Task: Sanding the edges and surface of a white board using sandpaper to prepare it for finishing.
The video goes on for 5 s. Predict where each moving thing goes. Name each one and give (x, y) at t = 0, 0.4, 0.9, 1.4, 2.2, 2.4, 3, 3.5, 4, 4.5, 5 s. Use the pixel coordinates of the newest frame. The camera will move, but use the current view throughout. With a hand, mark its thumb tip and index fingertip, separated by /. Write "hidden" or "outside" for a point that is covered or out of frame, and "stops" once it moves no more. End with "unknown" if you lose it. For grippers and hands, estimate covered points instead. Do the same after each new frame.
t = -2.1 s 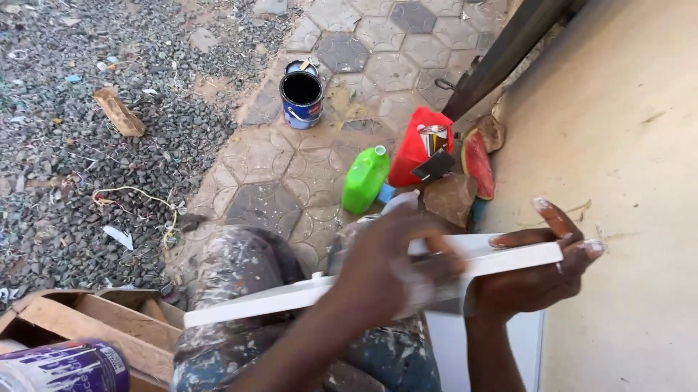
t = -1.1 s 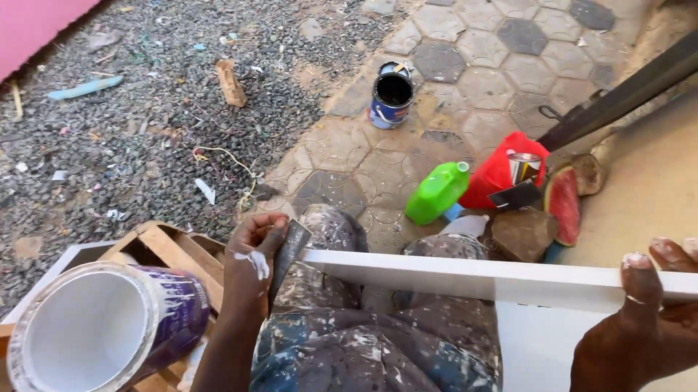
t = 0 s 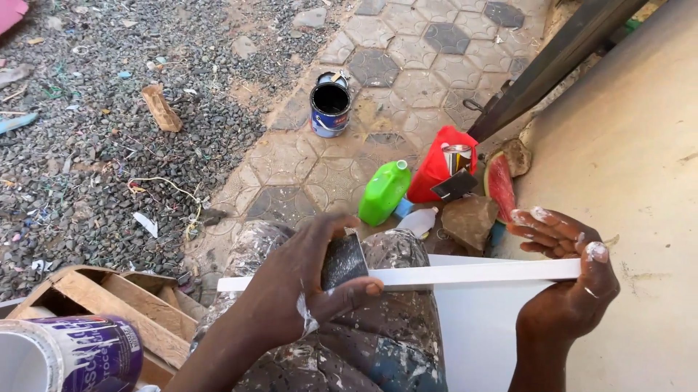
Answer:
white board with metal hinges: (401, 277) (404, 273) (408, 278) (409, 278) (390, 274) (409, 271) (407, 270) (405, 271) (415, 270) (408, 275) (394, 270)
dark gray sandpaper piece: (344, 261) (362, 276) (371, 275) (368, 273) (465, 259) (345, 263) (418, 256) (446, 254) (406, 253) (370, 252) (336, 251)
left hand: (378, 285)/(360, 220) (353, 318)/(365, 266) (337, 323)/(379, 261) (324, 331)/(370, 254) (406, 288)/(488, 249) (339, 301)/(357, 251) (374, 298)/(441, 246) (428, 301)/(468, 247) (228, 312)/(251, 237) (304, 311)/(319, 248) (310, 319)/(337, 242)
right hand: (594, 249)/(542, 219) (594, 242)/(540, 214) (607, 249)/(539, 219) (608, 243)/(527, 234) (586, 233)/(524, 204) (612, 233)/(542, 202) (622, 242)/(541, 193) (640, 275)/(563, 229) (545, 221)/(538, 195) (578, 241)/(554, 212) (564, 237)/(540, 202)

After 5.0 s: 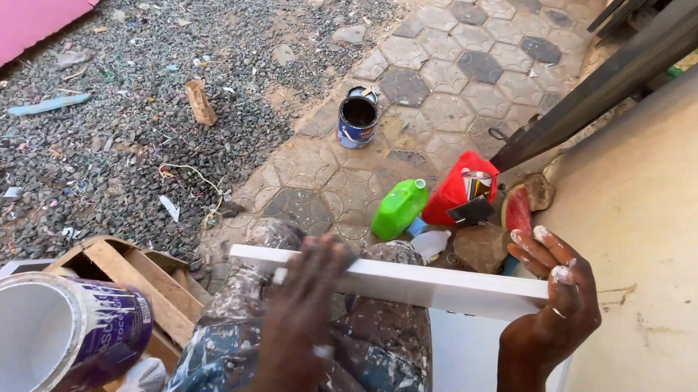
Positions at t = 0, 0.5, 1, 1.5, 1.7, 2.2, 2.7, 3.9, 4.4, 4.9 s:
white board with metal hinges: (393, 283) (406, 294) (370, 280) (371, 275) (387, 276) (402, 273) (399, 278) (389, 285) (371, 286) (374, 284)
dark gray sandpaper piece: (340, 257) (395, 261) (460, 265) (460, 253) (351, 240) (344, 231) hidden (338, 259) hidden hidden
left hand: (306, 319)/(343, 249) (299, 301)/(350, 254) (427, 314)/(467, 260) (407, 298)/(465, 245) (311, 291)/(350, 234) (308, 333)/(342, 225) (282, 288)/(321, 232) (344, 327)/(352, 242) (456, 327)/(471, 261) (479, 299)/(474, 254)
right hand: (561, 273)/(542, 236) (611, 304)/(555, 257) (556, 262)/(525, 227) (556, 252)/(521, 213) (565, 245)/(522, 213) (578, 247)/(539, 215) (572, 260)/(526, 227) (491, 262)/(560, 250) (550, 281)/(541, 244) (560, 287)/(547, 244)

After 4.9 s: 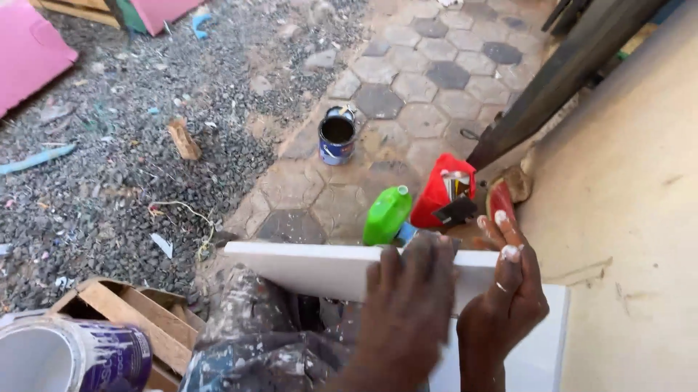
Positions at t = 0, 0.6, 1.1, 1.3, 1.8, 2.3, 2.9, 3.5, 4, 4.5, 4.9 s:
white board with metal hinges: (358, 274) (380, 284) (369, 284) (354, 284) (352, 275) (347, 274) (365, 269) (371, 274) (354, 276) (357, 277) (369, 278)
dark gray sandpaper piece: hidden hidden hidden hidden (435, 251) hidden hidden (259, 244) hidden hidden hidden
left hand: (454, 276)/(444, 236) (354, 311)/(375, 246) (295, 309)/(312, 241) (405, 333)/(421, 250) (457, 290)/(454, 243) (444, 290)/(437, 250) (229, 250)/(229, 224) (254, 270)/(258, 236) (538, 299)/(494, 295) (194, 257)/(203, 235) (252, 250)/(252, 229)
right hand: (516, 252)/(504, 218) (523, 263)/(499, 231) (511, 256)/(474, 233) (506, 255)/(479, 221) (497, 255)/(473, 225) (496, 247)/(470, 227) (437, 232)/(478, 231) (482, 251)/(481, 244) (507, 280)/(488, 240) (462, 268)/(482, 247) (506, 280)/(465, 263)

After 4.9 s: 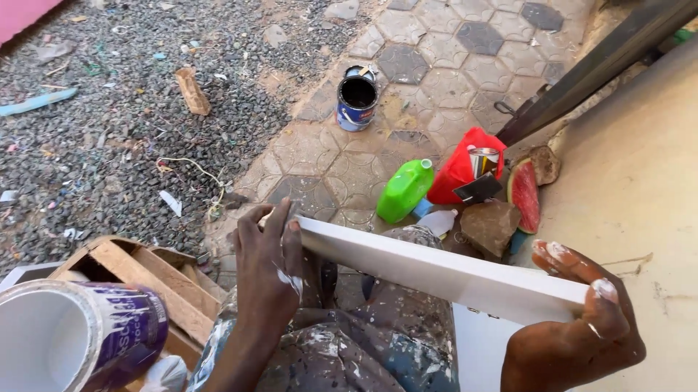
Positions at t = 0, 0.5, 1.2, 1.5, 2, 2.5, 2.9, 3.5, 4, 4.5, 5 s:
white board with metal hinges: (428, 269) (419, 262) (415, 248) (418, 250) (421, 247) (443, 241) (390, 264) (355, 263) (347, 264) (347, 260) (350, 256)
dark gray sandpaper piece: hidden (640, 312) hidden hidden hidden (307, 207) (269, 221) (288, 235) (304, 248) (250, 242) (470, 293)
left hand: (291, 227)/(287, 201) outside/(630, 247) (259, 218)/(255, 187) (426, 285)/(473, 218) (218, 208)/(229, 198) (316, 204)/(302, 199) (285, 218)/(271, 211) (265, 233)/(239, 220) (323, 295)/(325, 233) (317, 238)/(269, 208) (470, 313)/(492, 280)
right hand: (613, 292)/(549, 263) (662, 316)/(606, 234) (516, 212)/(553, 220) (588, 261)/(567, 214) (578, 241)/(571, 213) (582, 216)/(565, 241) (490, 251)/(498, 252) (439, 238)/(444, 227) (428, 239)/(431, 225) (435, 235)/(429, 224) (467, 214)/(439, 227)

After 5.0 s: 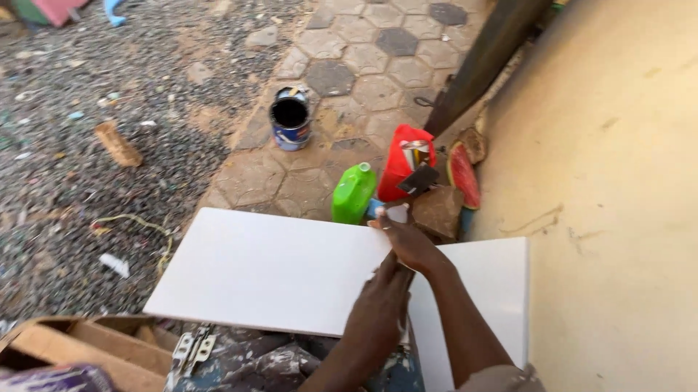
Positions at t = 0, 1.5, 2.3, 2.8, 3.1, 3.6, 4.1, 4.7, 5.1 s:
left hand: (405, 298)/(417, 262) (378, 252)/(355, 222) (303, 244)/(272, 215) (397, 321)/(392, 272) (239, 240)/(207, 213) (420, 299)/(419, 269) (416, 285)/(418, 246) (285, 280)/(260, 239) (334, 255)/(303, 224)
right hand: (381, 207)/(368, 225) (380, 207)/(389, 216) (412, 242)/(464, 224) (358, 258)/(372, 239) (348, 254)/(374, 226) (386, 224)/(388, 234) (368, 211)/(389, 208) (343, 227)/(348, 222) (350, 228)/(342, 221)

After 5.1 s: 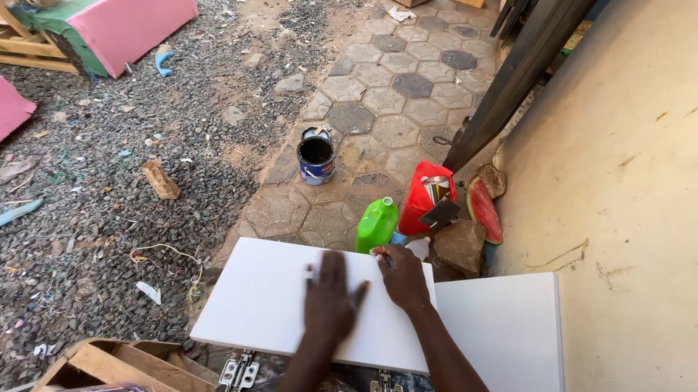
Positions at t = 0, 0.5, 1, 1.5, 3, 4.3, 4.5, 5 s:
white board with metal hinges: (318, 303) (328, 301) (339, 285) (323, 260) (356, 270) (354, 262) (356, 268) (344, 270)
dark gray sandpaper piece: hidden (241, 256) (213, 250) (188, 229) (213, 262) (212, 203) (226, 200) (465, 298)
left hand: (366, 284)/(338, 253) (279, 256)/(246, 238) (229, 251)/(201, 237) (191, 251)/(198, 224) (205, 264)/(217, 232) (225, 222)/(219, 179) (208, 234)/(226, 184) (493, 328)/(523, 289)
right hand: (382, 258)/(374, 251) (377, 257)/(381, 255) (343, 228)/(361, 224) (438, 246)/(435, 240) (600, 311)/(577, 299) (309, 241)/(333, 225) (378, 268)/(387, 243) (464, 316)/(480, 266)

